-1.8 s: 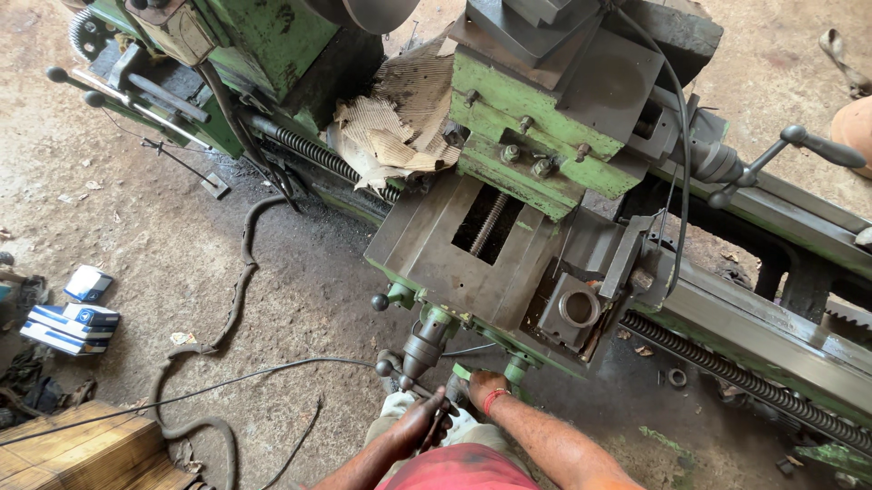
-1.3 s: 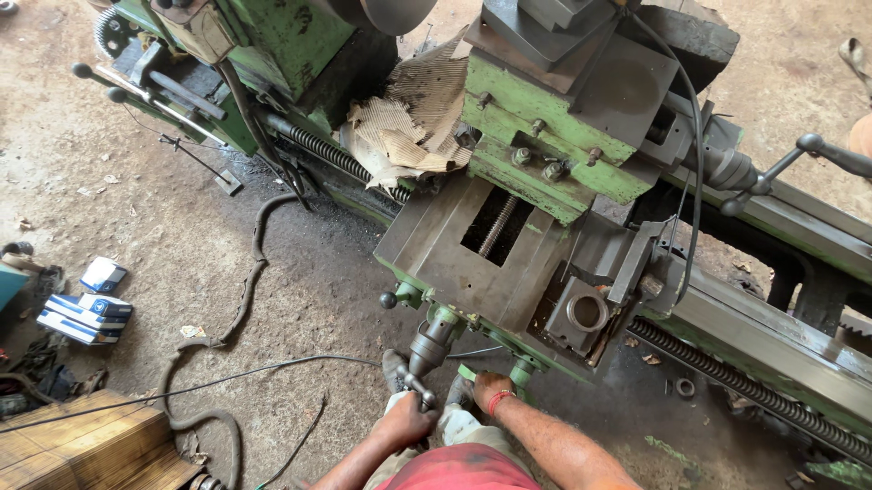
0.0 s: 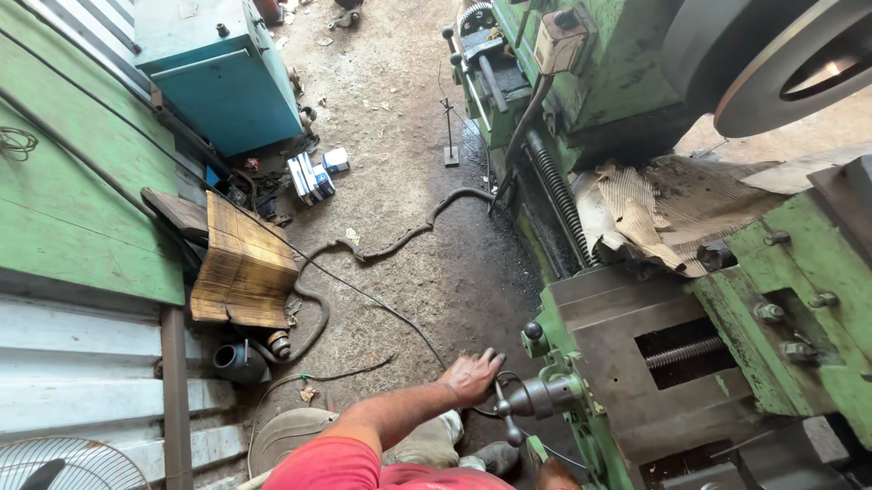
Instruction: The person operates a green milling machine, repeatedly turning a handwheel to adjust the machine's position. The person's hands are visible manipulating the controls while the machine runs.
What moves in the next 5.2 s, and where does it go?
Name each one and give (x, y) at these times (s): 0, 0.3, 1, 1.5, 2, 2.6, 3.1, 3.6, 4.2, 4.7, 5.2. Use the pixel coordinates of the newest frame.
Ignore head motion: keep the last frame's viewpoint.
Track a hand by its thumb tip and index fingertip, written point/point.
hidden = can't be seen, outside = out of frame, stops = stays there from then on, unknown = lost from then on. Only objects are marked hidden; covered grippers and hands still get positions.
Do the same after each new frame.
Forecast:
steel ball-crank handle: (504, 407) (503, 403) (494, 396) (495, 398) (500, 396) (499, 387) (491, 392) (488, 394) (495, 396) (502, 396) (507, 396)
left hand: (491, 387)/(500, 355) (504, 394)/(493, 361) (521, 415)/(508, 439) (518, 463)/(498, 462) (500, 427)/(486, 428) (478, 383)/(493, 384) (477, 362)/(484, 368) (486, 393)/(488, 362) (523, 435)/(512, 457) (500, 435)/(495, 425) (505, 415)/(501, 399)

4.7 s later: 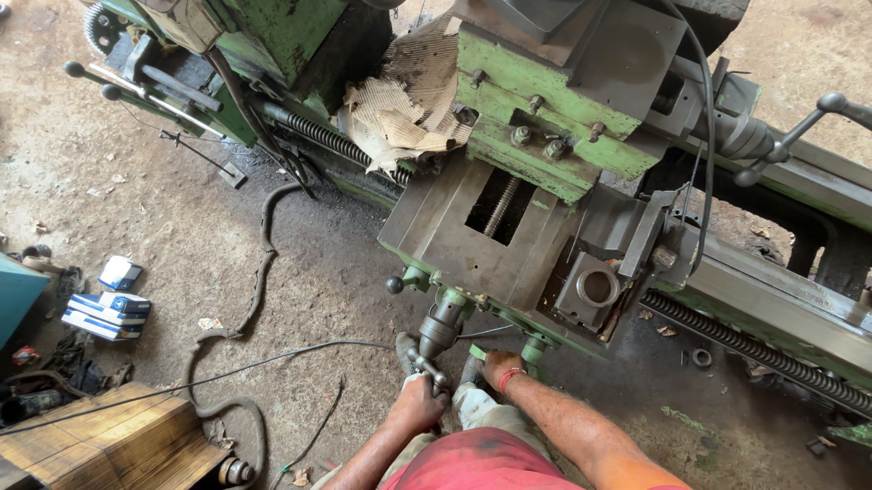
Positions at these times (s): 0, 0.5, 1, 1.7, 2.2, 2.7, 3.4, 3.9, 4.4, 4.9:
green handwheel: (505, 369) (507, 369) (519, 376) (521, 377) (521, 377) (521, 379) (521, 379) (515, 385) stops
left hand: (445, 394)/(437, 389) (432, 380)/(421, 370) (413, 378)/(420, 368) (398, 361)/(406, 357) (401, 349)/(407, 342) (436, 366)/(426, 353) (476, 393)/(470, 404) (440, 403)/(416, 375) (407, 387)/(418, 378) (398, 376)/(410, 363)
right hand: (477, 362)/(492, 366) (474, 361)/(491, 359) (502, 374)/(509, 353) (501, 377)/(505, 352) (506, 378)/(503, 355) (506, 379)/(503, 357) (504, 381)/(506, 355) (510, 392)/(516, 372) (505, 391)/(508, 366) (506, 386)/(505, 362)

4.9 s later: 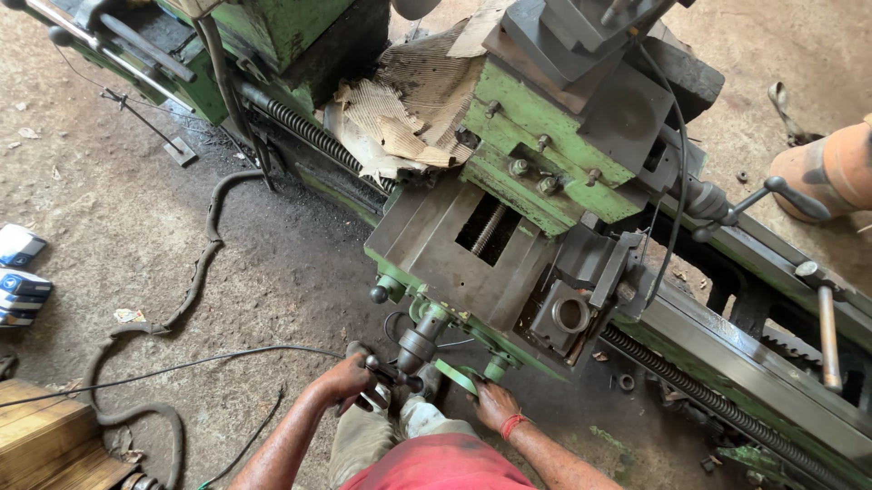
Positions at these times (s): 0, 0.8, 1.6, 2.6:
left hand: (371, 384)/(382, 371) (373, 369)/(385, 374) (394, 364)/(390, 358) (445, 377)/(446, 396)

